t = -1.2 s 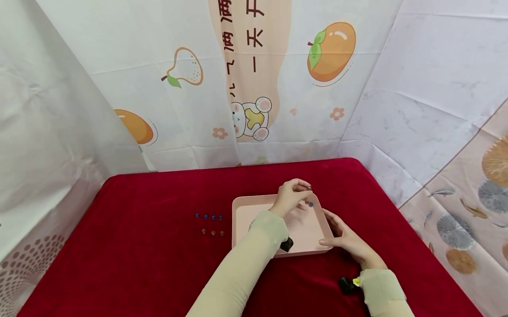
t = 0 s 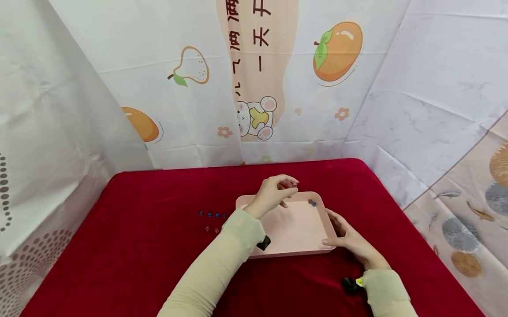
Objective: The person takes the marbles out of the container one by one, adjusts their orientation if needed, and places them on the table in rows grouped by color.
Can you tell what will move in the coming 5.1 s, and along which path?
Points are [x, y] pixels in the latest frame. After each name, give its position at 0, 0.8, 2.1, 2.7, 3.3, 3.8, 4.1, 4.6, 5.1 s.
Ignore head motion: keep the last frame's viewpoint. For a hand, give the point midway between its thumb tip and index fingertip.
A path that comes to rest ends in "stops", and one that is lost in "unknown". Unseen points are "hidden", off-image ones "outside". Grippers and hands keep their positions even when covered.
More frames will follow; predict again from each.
red glass marble: [295, 186] [273, 186] [228, 198] [206, 208] [197, 224] stops
left hand: [298, 188] [275, 189] [229, 199] [206, 208] [196, 227] stops

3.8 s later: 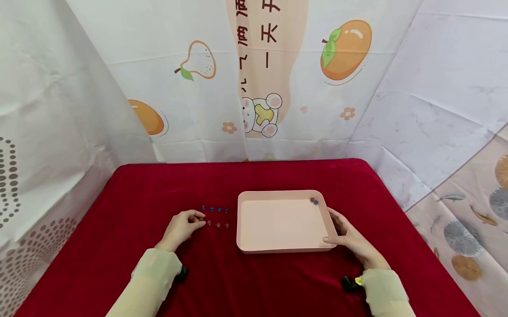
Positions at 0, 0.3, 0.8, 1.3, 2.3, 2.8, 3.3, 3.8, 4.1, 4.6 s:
left hand: [201, 223] [201, 224] [202, 223] [201, 223] [216, 199] [230, 198] [243, 196] [255, 189] [262, 183] [276, 183]

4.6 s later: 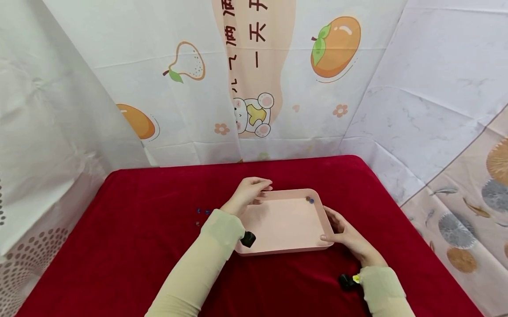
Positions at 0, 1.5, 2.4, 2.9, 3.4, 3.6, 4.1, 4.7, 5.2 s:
left hand: [270, 183] [289, 192] [296, 197] [303, 199] [307, 200] [309, 201] [310, 202] [310, 206] [306, 202]

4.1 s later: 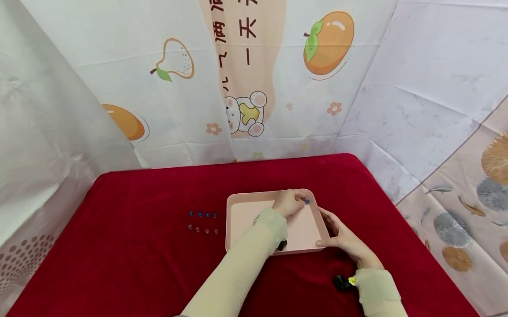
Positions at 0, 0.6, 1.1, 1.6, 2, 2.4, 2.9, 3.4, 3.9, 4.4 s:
red glass marble: [303, 199] [303, 201] [299, 200] [292, 194] [286, 194] [278, 197] [269, 203] [254, 207] [226, 198] [201, 200]
left hand: [305, 202] [305, 206] [300, 203] [296, 196] [288, 197] [280, 199] [270, 205] [255, 208] [226, 199] [198, 200]

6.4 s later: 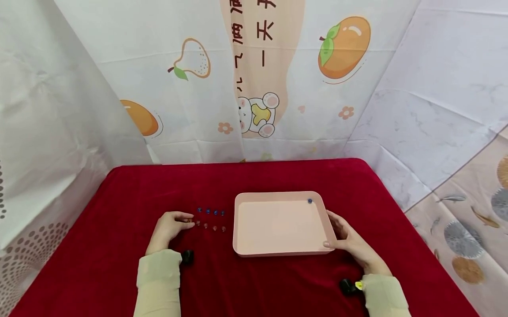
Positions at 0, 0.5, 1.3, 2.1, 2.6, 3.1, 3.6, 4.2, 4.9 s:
left hand: [189, 222] [187, 221] [194, 200] [233, 178] [265, 178] [275, 184] [286, 196] [302, 200] [312, 202]

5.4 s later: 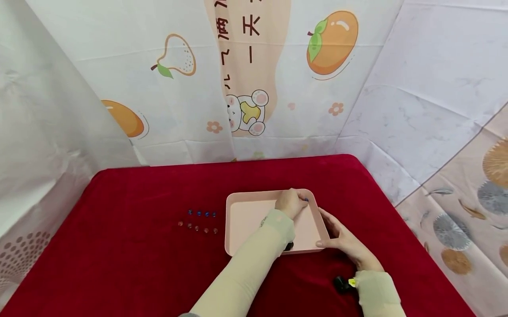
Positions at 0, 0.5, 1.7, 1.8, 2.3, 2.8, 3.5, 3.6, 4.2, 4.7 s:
blue glass marble: [306, 200] hidden [302, 192] [301, 191] [293, 187] [268, 179] [236, 175] [231, 175] [198, 188] [185, 199]
left hand: [308, 202] [308, 204] [304, 195] [303, 194] [296, 189] [270, 183] [237, 177] [232, 178] [199, 190] [184, 202]

